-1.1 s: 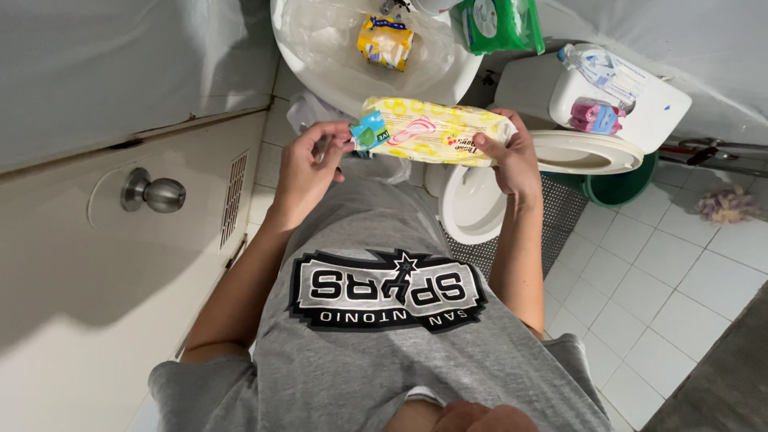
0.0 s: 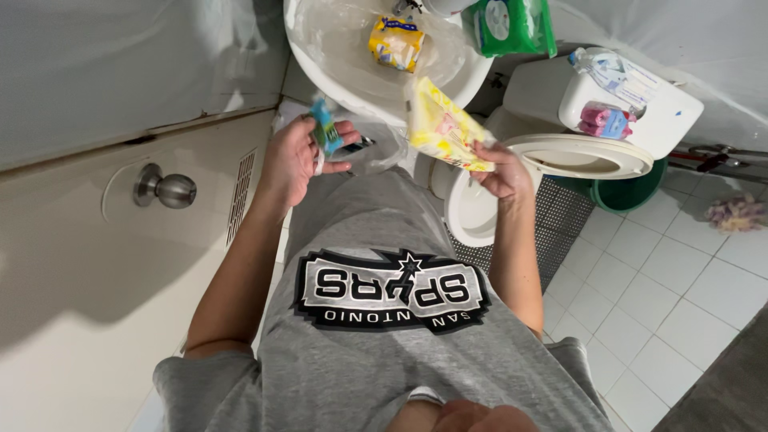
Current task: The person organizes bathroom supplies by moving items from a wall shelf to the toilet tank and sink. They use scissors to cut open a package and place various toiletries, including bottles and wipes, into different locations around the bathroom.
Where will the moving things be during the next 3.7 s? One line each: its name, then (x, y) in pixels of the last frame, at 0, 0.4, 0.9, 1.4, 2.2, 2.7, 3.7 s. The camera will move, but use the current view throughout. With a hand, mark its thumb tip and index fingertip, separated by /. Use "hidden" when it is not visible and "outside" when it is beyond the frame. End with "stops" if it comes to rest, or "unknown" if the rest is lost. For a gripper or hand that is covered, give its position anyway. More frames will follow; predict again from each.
yellow Those Days pad pack: (448, 128) (477, 115) (489, 111) (465, 117) (419, 65) (372, 42) hidden
small blue sachet: (325, 126) (355, 140) (346, 133) (343, 145) hidden hidden hidden
left hand: (307, 119)/(332, 121) (349, 142)/(338, 143) (343, 141)/(332, 136) (325, 147)/(330, 138) (319, 69)/(278, 53) (303, 38)/(300, 31) (322, 70)/(320, 69)
right hand: (479, 145)/(470, 140) (463, 149)/(437, 148) (470, 144)/(441, 144) (470, 153)/(452, 144) (468, 115)/(457, 87) (401, 66)/(386, 52) (430, 60)/(415, 39)

